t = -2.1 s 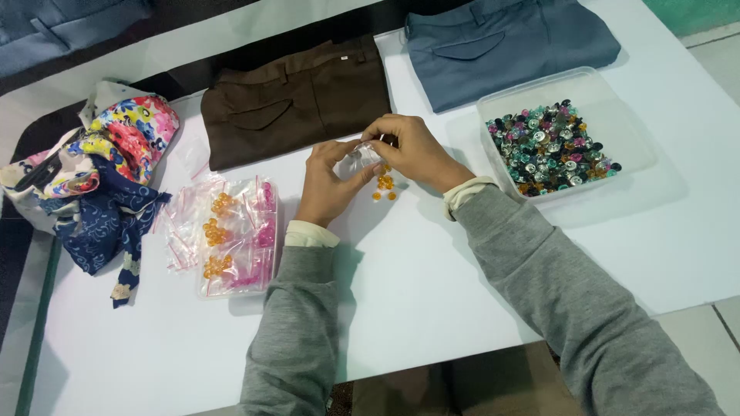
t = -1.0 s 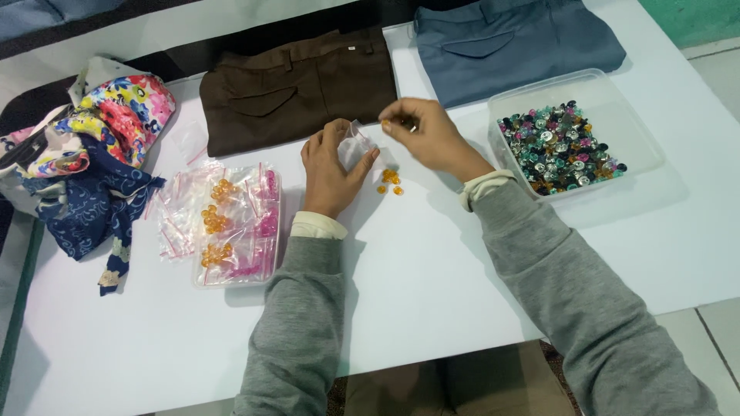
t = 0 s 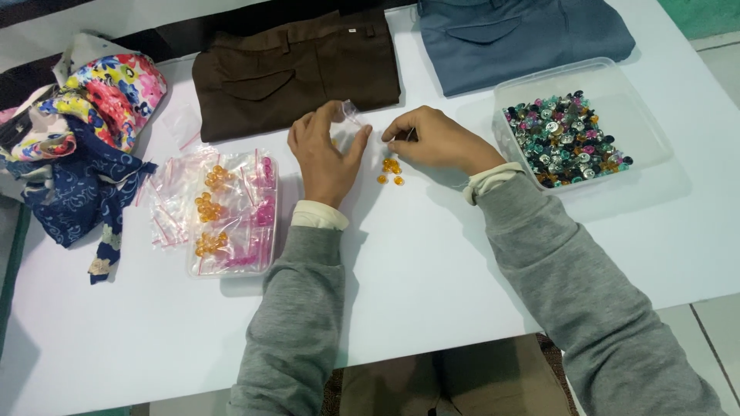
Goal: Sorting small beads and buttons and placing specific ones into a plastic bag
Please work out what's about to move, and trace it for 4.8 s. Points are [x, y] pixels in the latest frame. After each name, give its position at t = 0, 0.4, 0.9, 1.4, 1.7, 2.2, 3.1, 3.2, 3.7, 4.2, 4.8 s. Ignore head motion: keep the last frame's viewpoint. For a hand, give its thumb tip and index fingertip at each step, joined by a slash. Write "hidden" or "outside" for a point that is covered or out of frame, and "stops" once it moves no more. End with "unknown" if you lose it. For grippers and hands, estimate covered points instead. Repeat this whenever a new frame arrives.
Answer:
small clear zip bag: [347, 127] [349, 127] [354, 128] [356, 130] [361, 135] [365, 127] [352, 121] [353, 120] [367, 127] [344, 115] [340, 117]
left hand: [370, 128]/[342, 107] [373, 129]/[343, 108] [376, 133]/[348, 110] [378, 135]/[351, 112] [387, 141]/[362, 112] [383, 133]/[358, 108] [378, 123]/[345, 98] [375, 120]/[347, 97] [391, 134]/[369, 106] [370, 109]/[340, 91] [364, 116]/[331, 94]
right hand: [394, 145]/[385, 140] [389, 163]/[378, 157] [388, 165]/[381, 162] [384, 153]/[388, 152] [397, 109]/[394, 104] [393, 107]/[386, 105] [391, 163]/[382, 158] [391, 149]/[383, 145] [377, 108]/[375, 98] [384, 132]/[379, 126] [379, 178]/[372, 173]

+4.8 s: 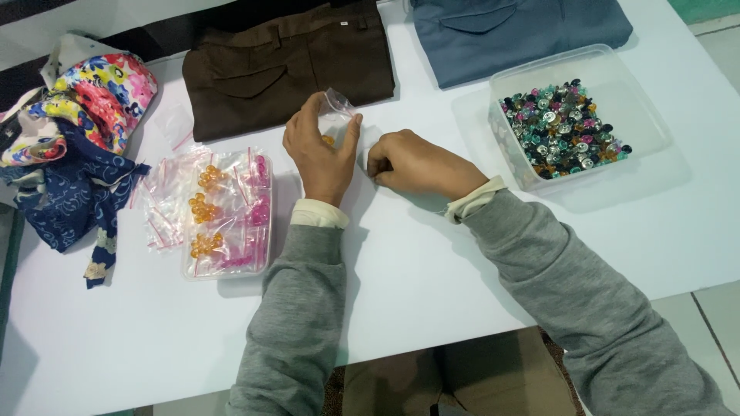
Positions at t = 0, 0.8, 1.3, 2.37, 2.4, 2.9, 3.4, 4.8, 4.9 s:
small clear zip bag: [334, 118] [369, 133] [379, 125] [388, 153] [387, 151] [401, 135] [380, 118] [248, 231] [249, 231]
left hand: [359, 117]/[324, 94] [399, 133]/[376, 108] [393, 123]/[391, 110] [381, 122]/[385, 120] [382, 122]/[386, 121] [396, 129]/[396, 126] [375, 126]/[371, 123] [177, 267]/[143, 258] [188, 277]/[153, 265]
right hand: [376, 179]/[368, 174] [381, 106]/[380, 104] [392, 121]/[383, 109] [389, 131]/[390, 134] [389, 130]/[390, 134] [400, 121]/[404, 124] [381, 155]/[380, 141] [240, 224]/[243, 203] [262, 221]/[260, 199]

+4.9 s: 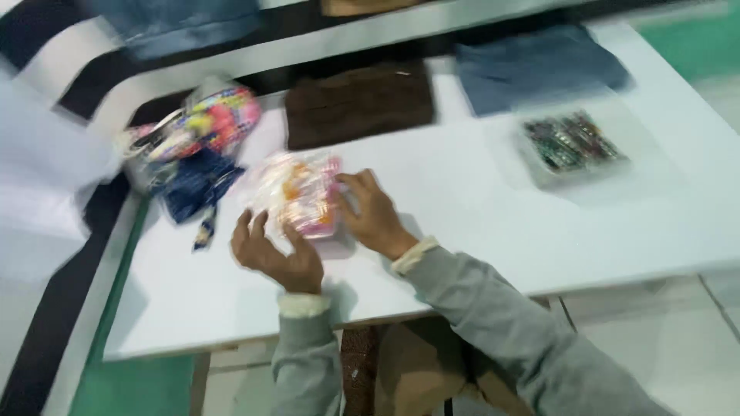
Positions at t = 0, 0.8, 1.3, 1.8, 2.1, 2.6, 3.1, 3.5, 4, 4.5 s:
left hand: [285, 223]/[262, 212] [446, 199]/[442, 169] [460, 161]/[463, 128] [489, 116]/[490, 108] [579, 127]/[573, 108] [540, 116]/[553, 116] [545, 101]/[559, 90] [550, 114]/[561, 105] [543, 121]/[546, 122] [546, 120]/[554, 111]
right hand: [336, 195]/[335, 179] [459, 180]/[451, 180] [453, 151]/[449, 162] [571, 61]/[579, 77] [615, 115]/[610, 124] [620, 83]/[610, 99] [605, 88]/[595, 96] [581, 111]/[579, 119] [597, 118]/[600, 128] [605, 103]/[602, 105]

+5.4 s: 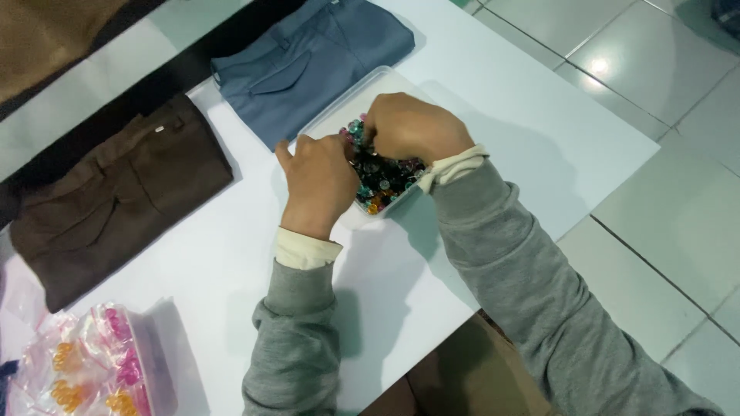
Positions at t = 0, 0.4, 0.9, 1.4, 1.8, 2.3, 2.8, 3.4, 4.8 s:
left hand: [337, 170]/[344, 164] [341, 161]/[343, 153] [335, 163]/[337, 158] [313, 145]/[335, 123] [330, 157]/[344, 143] [339, 154]/[350, 135] [328, 155]/[345, 145] [334, 146]/[346, 138] [336, 144]/[338, 124]
right hand: [377, 141]/[378, 148] [387, 162]/[385, 171] [396, 133]/[395, 147] [368, 181]/[359, 188] [386, 105]/[379, 120] [377, 92]/[399, 105] [380, 104]/[375, 112] [387, 121]/[373, 130] [363, 114]/[346, 110]

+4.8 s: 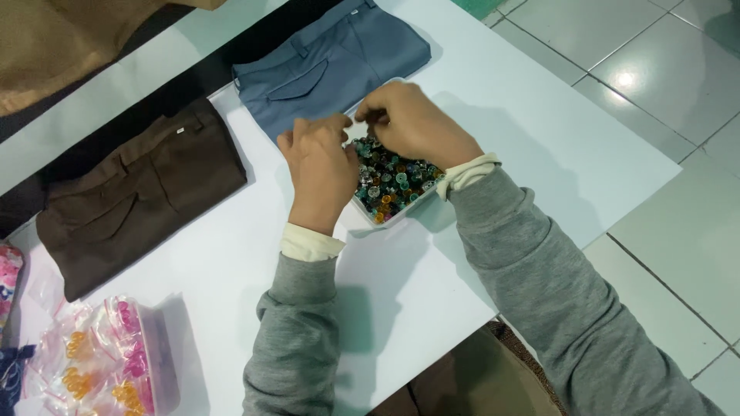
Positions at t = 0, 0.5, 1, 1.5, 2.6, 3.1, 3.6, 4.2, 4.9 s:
orange button: hidden hidden [357, 135] hidden hidden hidden hidden [271, 280] hidden
left hand: [347, 150]/[349, 131] [360, 130]/[364, 126] [355, 141]/[351, 139] [349, 137]/[349, 129] [266, 289]/[266, 284] [270, 291]/[271, 283] [277, 294]/[275, 285] [270, 292]/[267, 288] [273, 293]/[267, 269]
right hand: [374, 122]/[357, 117] [373, 111]/[353, 100] [414, 135]/[407, 140] [376, 128]/[354, 133] [276, 289]/[272, 283] [277, 300]/[273, 290] [280, 296]/[281, 287] [275, 280]/[281, 276] [286, 278]/[291, 281]

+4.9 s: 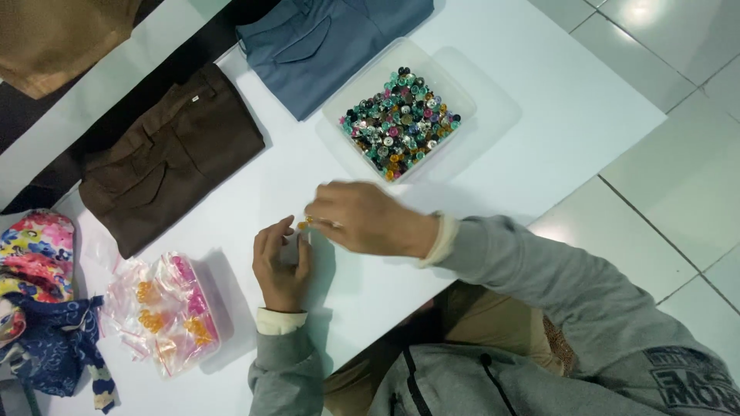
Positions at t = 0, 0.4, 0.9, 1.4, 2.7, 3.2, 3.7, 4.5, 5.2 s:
left hand: [298, 236]/[292, 216] [340, 173]/[346, 159] [365, 104]/[361, 88] [390, 137]/[387, 139] [369, 106]/[365, 79] [369, 109]/[360, 83] [357, 103]/[357, 92] [359, 112]/[356, 104] [360, 118]/[352, 102]
right hand: [311, 222]/[316, 224] [394, 163]/[395, 166] [392, 98]/[382, 98] [396, 65]/[396, 77] [376, 80]/[380, 81] [369, 82]/[358, 68] [394, 101]/[382, 103] [394, 115]/[378, 114] [367, 63]/[382, 92]

